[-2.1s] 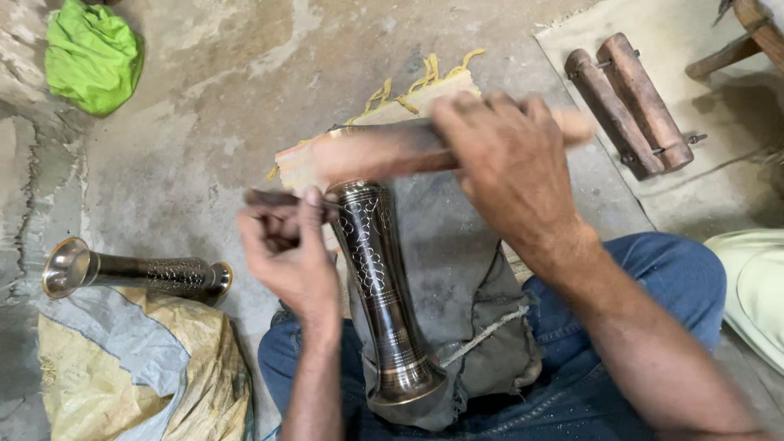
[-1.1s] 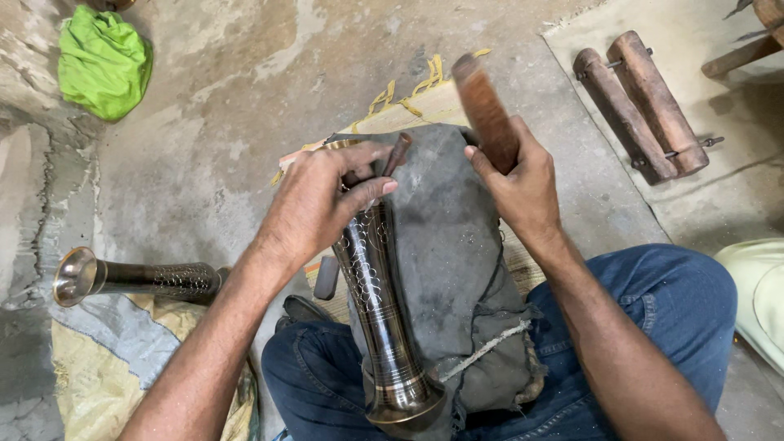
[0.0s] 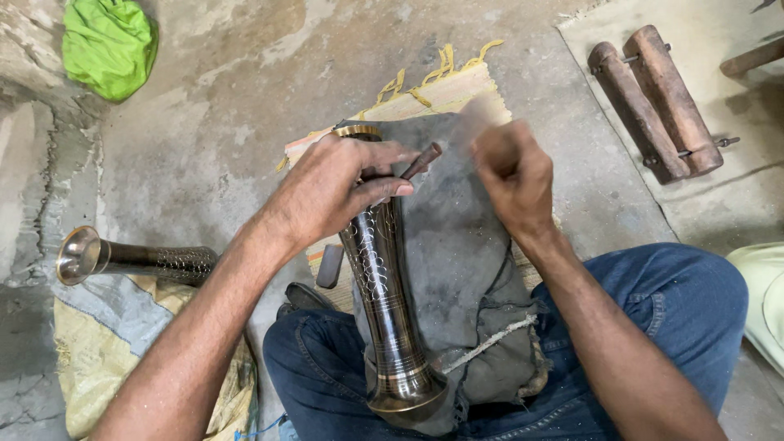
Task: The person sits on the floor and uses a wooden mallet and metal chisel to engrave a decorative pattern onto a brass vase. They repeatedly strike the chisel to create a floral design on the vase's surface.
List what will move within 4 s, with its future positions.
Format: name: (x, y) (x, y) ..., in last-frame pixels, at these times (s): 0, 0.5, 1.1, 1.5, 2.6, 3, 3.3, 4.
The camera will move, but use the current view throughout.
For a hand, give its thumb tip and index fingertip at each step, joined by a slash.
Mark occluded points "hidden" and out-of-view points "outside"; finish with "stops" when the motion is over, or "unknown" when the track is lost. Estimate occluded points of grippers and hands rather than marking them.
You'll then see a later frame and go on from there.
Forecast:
wooden mallet stick: (492, 142) (501, 159) (500, 143) (486, 151) (407, 63) (393, 166) (375, 164) (402, 116)
small metal chisel: (410, 170) (416, 189) (403, 165) (404, 170) (328, 188) (298, 257) (331, 255) (325, 185)
left hand: (408, 195)/(416, 158) (409, 209)/(424, 178) (400, 190)/(409, 149) (402, 189)/(410, 152) (355, 175)/(332, 162) (305, 251)/(302, 245) (331, 253)/(332, 239) (331, 201)/(319, 165)
right hand: (476, 155)/(490, 140) (479, 148)/(497, 141) (477, 147)/(495, 136) (481, 149)/(498, 132) (429, 87)/(409, 54) (360, 205)/(382, 113) (351, 216)/(371, 114) (406, 131)/(382, 91)

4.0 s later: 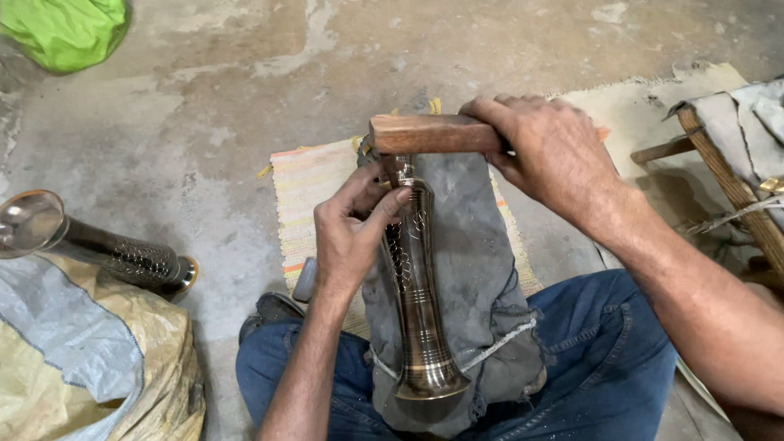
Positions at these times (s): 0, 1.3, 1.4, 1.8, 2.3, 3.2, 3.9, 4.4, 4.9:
wooden mallet stick: (484, 134) (504, 150) (499, 132) (448, 97) (400, 104) (536, 174) (529, 151) (437, 152) (449, 167)
small metal chisel: (392, 178) (416, 181) (410, 179) (375, 200) (373, 198) (441, 188) (353, 186) (342, 236) (359, 240)
left hand: (400, 191)/(385, 160) (415, 195)/(411, 160) (410, 196)/(405, 162) (387, 205)/(370, 185) (386, 204)/(364, 185) (436, 212)/(435, 177) (363, 198)/(355, 172) (348, 240)/(340, 232) (362, 241)/(355, 232)
right hand: (482, 146)/(474, 111) (516, 163)/(523, 137) (501, 152)/(511, 130) (451, 113)/(447, 88) (410, 116)/(405, 99) (533, 198)/(548, 177) (506, 177)/(527, 153) (408, 180)/(432, 125) (428, 204)/(427, 130)

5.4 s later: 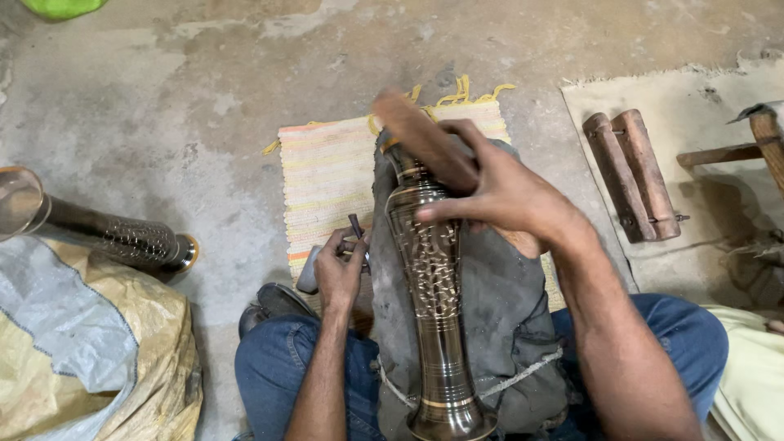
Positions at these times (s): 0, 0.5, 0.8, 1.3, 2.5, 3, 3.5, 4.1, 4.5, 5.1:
wooden mallet stick: (456, 172) (448, 168) (477, 176) (476, 173) (473, 158) (464, 128) (546, 164) (575, 244) (578, 292) (569, 290)
small metal chisel: (359, 238) (360, 235) (360, 235) (358, 235) (384, 229) (388, 231) (439, 216) (484, 242) (492, 275) (483, 283)
left hand: (364, 241)/(356, 230) (365, 241)/(357, 229) (364, 240)/(357, 230) (363, 240)/(356, 231) (401, 231)/(378, 217) (407, 233)/(377, 223) (443, 238)/(434, 195) (470, 268)/(487, 231) (463, 285)/(494, 259) (445, 294)/(484, 266)
right hand: (420, 221)/(438, 119) (419, 219)/(442, 118) (447, 211)/(462, 134) (444, 204)/(453, 136) (484, 174)/(463, 132) (459, 139)/(463, 115) (542, 181)/(547, 147) (567, 249)/(588, 237) (563, 260)/(588, 263) (559, 255)/(587, 254)

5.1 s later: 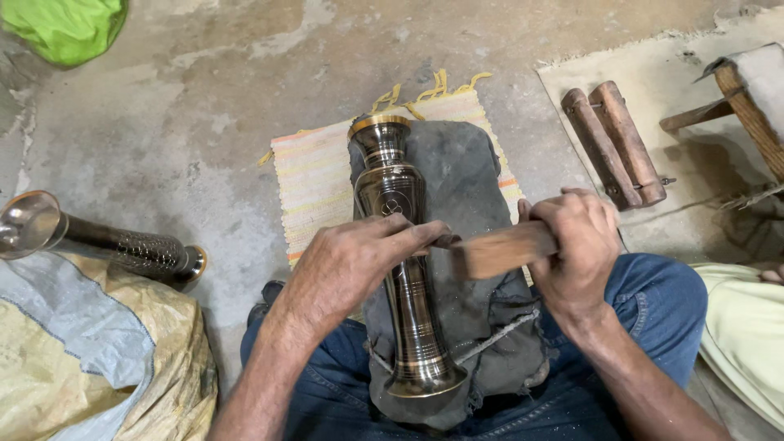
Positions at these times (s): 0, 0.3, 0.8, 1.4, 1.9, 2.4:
wooden mallet stick: (527, 243) (498, 179) (446, 110) (396, 119) (482, 109) (523, 164)
small metal chisel: (439, 240) (344, 208) (349, 223) (351, 228) (379, 189) (437, 191)
left hand: (405, 254)/(437, 224) (366, 213)/(350, 190) (365, 222)/(346, 232) (368, 224)/(348, 239) (398, 205)/(378, 176) (432, 212)/(428, 180)
right hand: (515, 211)/(537, 206) (505, 200)/(510, 173) (430, 122)/(419, 99) (392, 125)/(366, 107) (467, 114)/(464, 91) (515, 183)/(537, 166)

